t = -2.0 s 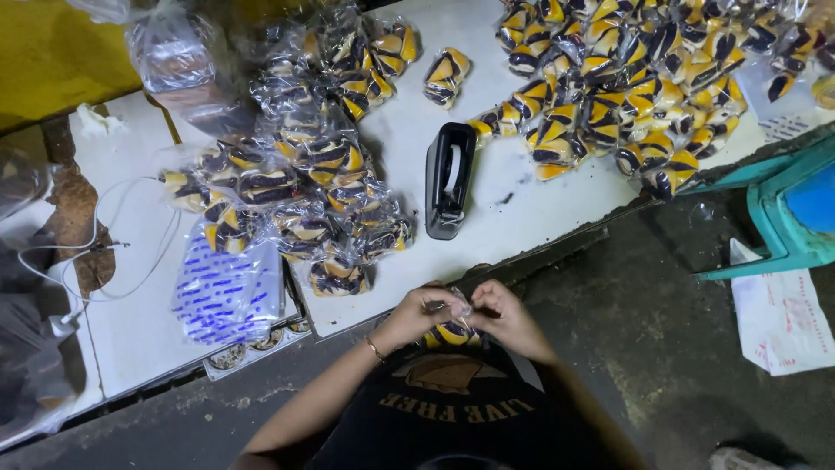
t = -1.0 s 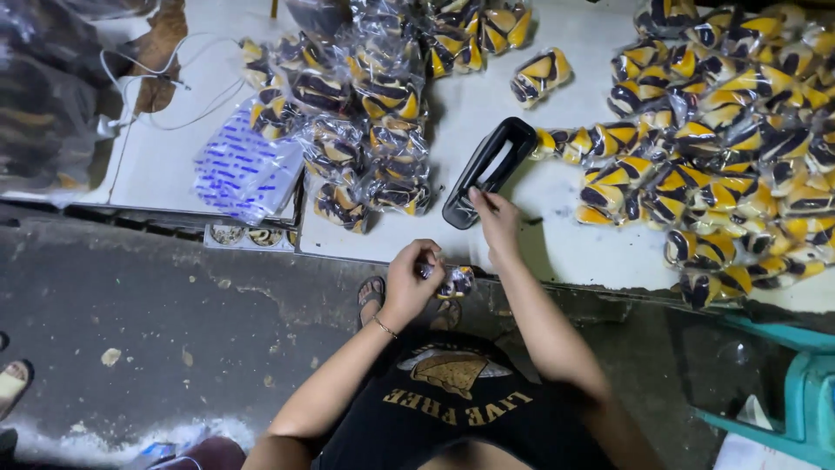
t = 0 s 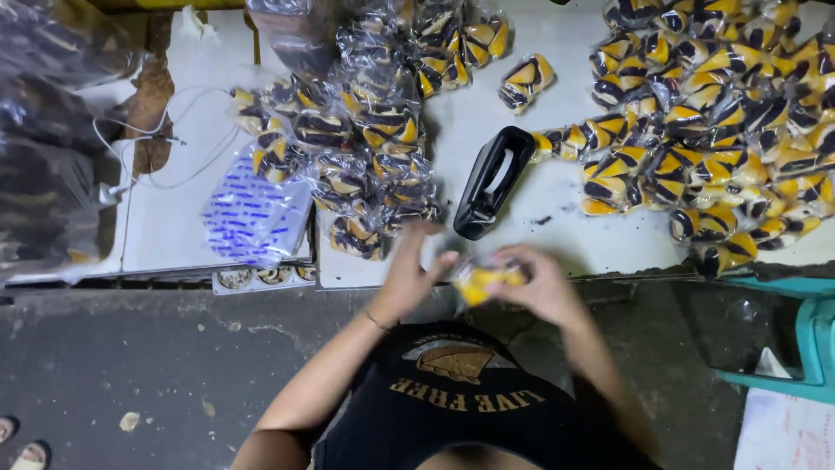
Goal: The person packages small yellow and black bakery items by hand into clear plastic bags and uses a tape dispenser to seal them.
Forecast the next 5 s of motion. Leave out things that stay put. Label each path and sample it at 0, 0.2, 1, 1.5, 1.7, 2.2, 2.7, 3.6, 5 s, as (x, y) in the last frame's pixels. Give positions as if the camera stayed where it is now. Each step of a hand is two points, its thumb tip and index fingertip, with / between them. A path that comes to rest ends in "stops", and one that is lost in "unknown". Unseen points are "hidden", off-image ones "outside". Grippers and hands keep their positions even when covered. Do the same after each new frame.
bagged yellow and black pastry: (491, 278) (601, 162) (561, 165) stops
bagged yellow and black pastry: (411, 213) (411, 213) (420, 303) (463, 306) (474, 310) (494, 326) (475, 301) (516, 225) hidden
bagged yellow and black pastry: hidden hidden (409, 188) (409, 188) (409, 188) (409, 188) (409, 188) (409, 188) (473, 308)
left hand: (458, 250)/(445, 226) (384, 230)/(383, 212) (436, 263)/(429, 278) (474, 295)/(474, 292) (497, 297)/(499, 285) (495, 303)/(492, 306) (458, 283)/(452, 272) (465, 203)/(446, 164) (488, 299)/(490, 294)
right hand: (489, 294)/(497, 264) (556, 182)/(598, 159) (433, 290)/(431, 284) (488, 285)/(493, 276) (490, 300)/(501, 295) (496, 304)/(498, 309) (471, 207)/(477, 206) (505, 234)/(529, 211) (486, 302)/(500, 285)

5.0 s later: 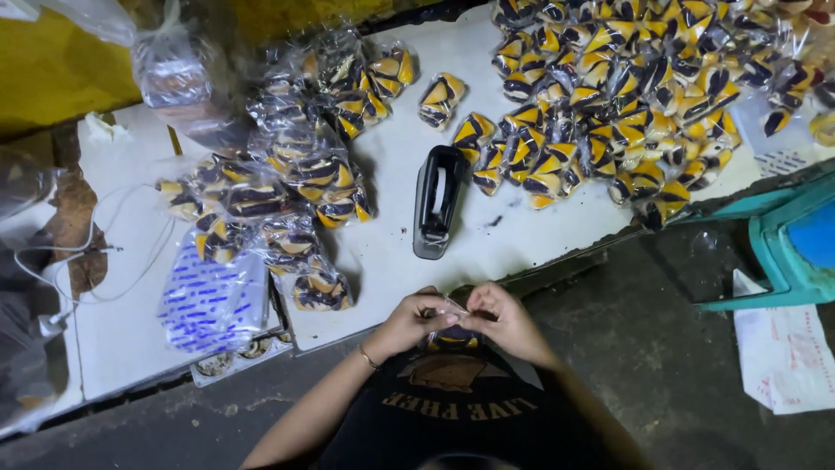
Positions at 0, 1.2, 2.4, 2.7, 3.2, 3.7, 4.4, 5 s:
bagged yellow and black pastry: (453, 329) (454, 302) hidden hidden hidden hidden hidden hidden
bagged yellow and black pastry: (321, 290) (321, 290) (347, 299) (369, 311) (409, 337) (460, 325) (478, 342) (447, 312)
left hand: (460, 320)/(461, 314) (433, 292)/(428, 288) (323, 297)/(322, 298) (341, 300)/(330, 300) (425, 340)/(420, 323) (464, 313)/(465, 303) (478, 331)/(472, 330) (425, 299)/(417, 302)
right hand: (461, 321)/(470, 301) (453, 268)/(454, 262) (341, 305)/(353, 260) (373, 319)/(373, 273) (425, 328)/(420, 317) (477, 319)/(481, 281) (479, 330)/(476, 328) (432, 223)/(439, 227)

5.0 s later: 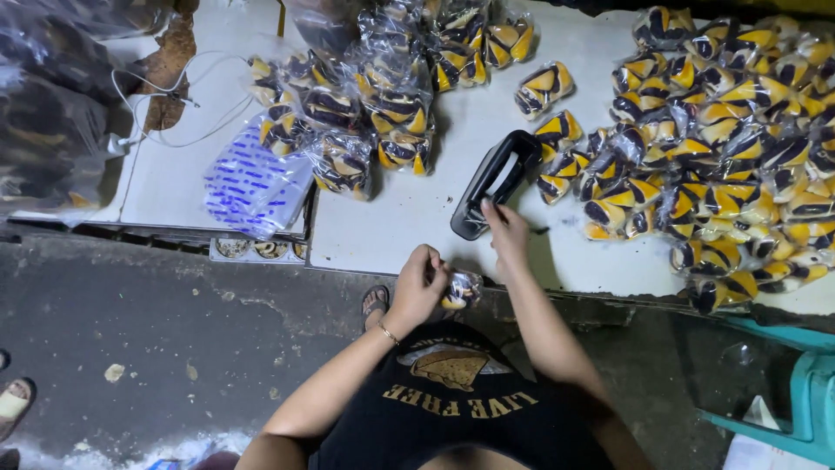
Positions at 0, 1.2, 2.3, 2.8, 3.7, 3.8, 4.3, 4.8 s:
bagged yellow and black pastry: (459, 290) (448, 240) hidden hidden hidden hidden hidden hidden
bagged yellow and black pastry: (329, 107) (324, 106) (483, 311) (479, 329) (450, 275) (446, 267) (438, 272) (575, 178)
left hand: (445, 268)/(436, 267) (319, 108)/(308, 96) (497, 309)/(497, 305) (495, 320)/(487, 299) (439, 250)/(439, 230) (434, 242)/(436, 224) (428, 258)/(431, 259) (380, 111)/(354, 87)
right hand: (483, 200)/(488, 209) (470, 227)/(474, 217) (514, 295)/(508, 273) (490, 317)/(489, 305) (473, 209)/(479, 207) (465, 232)/(472, 227) (445, 253)/(472, 237) (548, 169)/(591, 175)

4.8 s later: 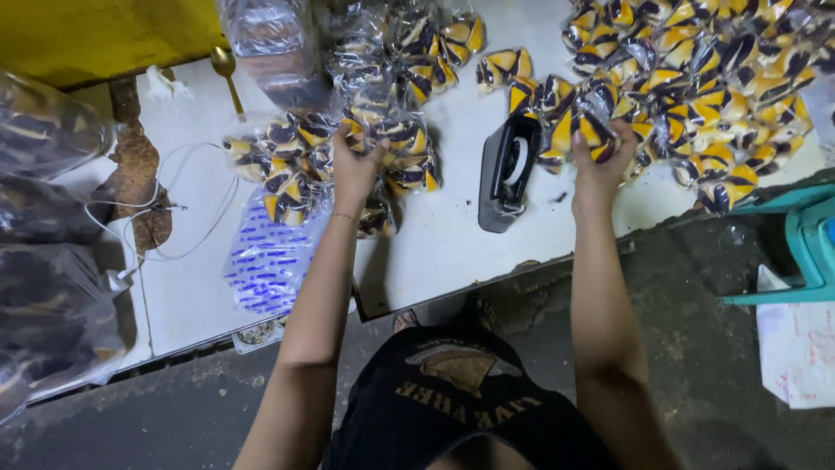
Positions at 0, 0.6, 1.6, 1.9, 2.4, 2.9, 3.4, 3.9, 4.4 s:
bagged yellow and black pastry: (586, 133) (630, 147) (630, 147) (630, 147) hidden hidden hidden hidden hidden
bagged yellow and black pastry: (361, 137) (466, 262) (509, 311) (521, 305) (535, 284) (532, 268) (520, 276) (620, 97) hidden
bagged yellow and black pastry: (374, 213) (374, 213) (374, 213) (374, 213) (374, 213) (374, 213) (374, 213) (368, 211) (440, 277)
left hand: (385, 140)/(346, 126) (448, 215)/(453, 233) (522, 302)/(518, 293) (530, 301)/(521, 296) (517, 273)/(505, 260) (513, 259)/(501, 248) (497, 255)/(490, 240) (355, 206)/(341, 205) (441, 223)/(446, 234)
right hand: (570, 134)/(613, 125) (463, 260)/(468, 259) (515, 301)/(516, 290) (530, 298)/(530, 298) (529, 219)/(546, 213) (527, 231)/(528, 227) (515, 294)/(517, 258) (595, 111)/(651, 77) (448, 264)/(451, 265)

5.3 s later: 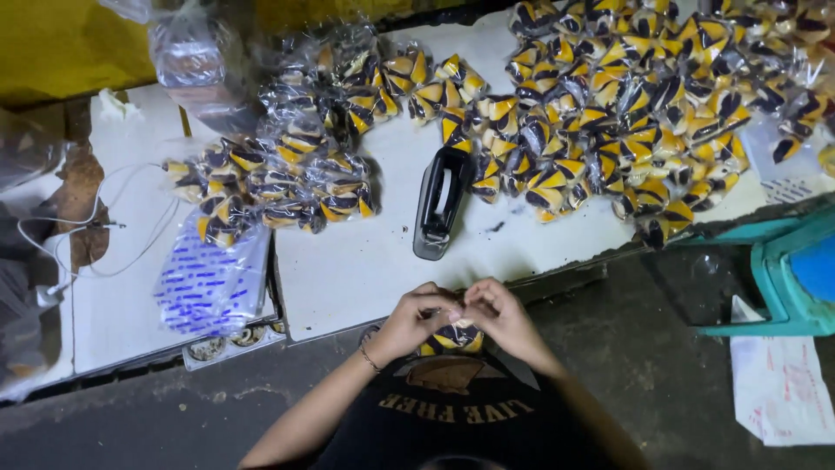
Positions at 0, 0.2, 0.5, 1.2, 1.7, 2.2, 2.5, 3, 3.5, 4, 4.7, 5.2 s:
bagged yellow and black pastry: (451, 334) (457, 337) (475, 342) (433, 307) (419, 301) (456, 248) (541, 118) hidden hidden hidden hidden hidden
bagged yellow and black pastry: (298, 146) (298, 146) (298, 146) (298, 146) (298, 146) (298, 146) (295, 137) (384, 310) (460, 318) (464, 327) (485, 341) (476, 338)
left hand: (462, 317)/(466, 311) (468, 319)/(464, 303) (468, 324)/(464, 326) (412, 287)/(403, 301) (407, 287)/(408, 286) (303, 186)/(288, 149) (296, 151)/(296, 133) (377, 285)/(380, 259) (461, 311)/(457, 305) (481, 300)/(474, 307) (501, 331)/(499, 320) (468, 320)/(464, 320)
right hand: (463, 312)/(466, 294) (467, 319)/(463, 305) (480, 322)/(478, 323) (422, 239)/(427, 234) (419, 279)/(419, 262) (457, 251)/(471, 228) (503, 136)/(514, 114) (395, 301)/(408, 299) (500, 316)/(486, 284) (476, 312)/(483, 317) (497, 334)/(499, 308) (472, 318)/(472, 321)

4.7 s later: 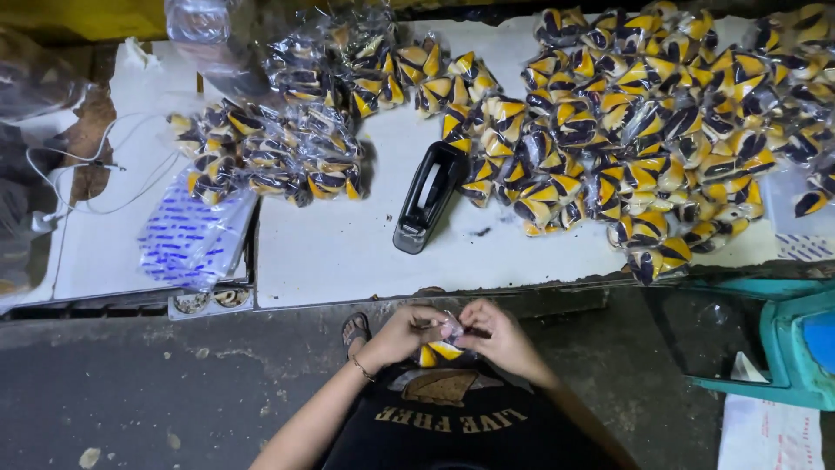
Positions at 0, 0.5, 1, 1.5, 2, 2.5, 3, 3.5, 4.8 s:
bagged yellow and black pastry: (444, 346) (439, 342) (394, 292) (376, 275) (371, 270) (560, 132) hidden hidden hidden
bagged yellow and black pastry: (307, 85) (307, 85) (307, 85) (307, 85) (306, 81) (305, 77) (377, 274) (398, 330) (430, 349)
left hand: (456, 338)/(458, 327) (430, 322)/(426, 320) (378, 272)/(380, 259) (353, 257)/(359, 246) (301, 138)/(291, 92) (289, 83)/(288, 65) (369, 230)/(377, 227) (413, 306)/(410, 309) (431, 332)/(427, 333)
right hand: (457, 341)/(464, 316) (439, 321)/(438, 324) (407, 217)/(414, 217) (376, 268)/(385, 264) (355, 278)/(378, 249) (534, 140)/(550, 127) (375, 269)/(386, 254) (404, 319)/(410, 313) (439, 332)/(443, 335)

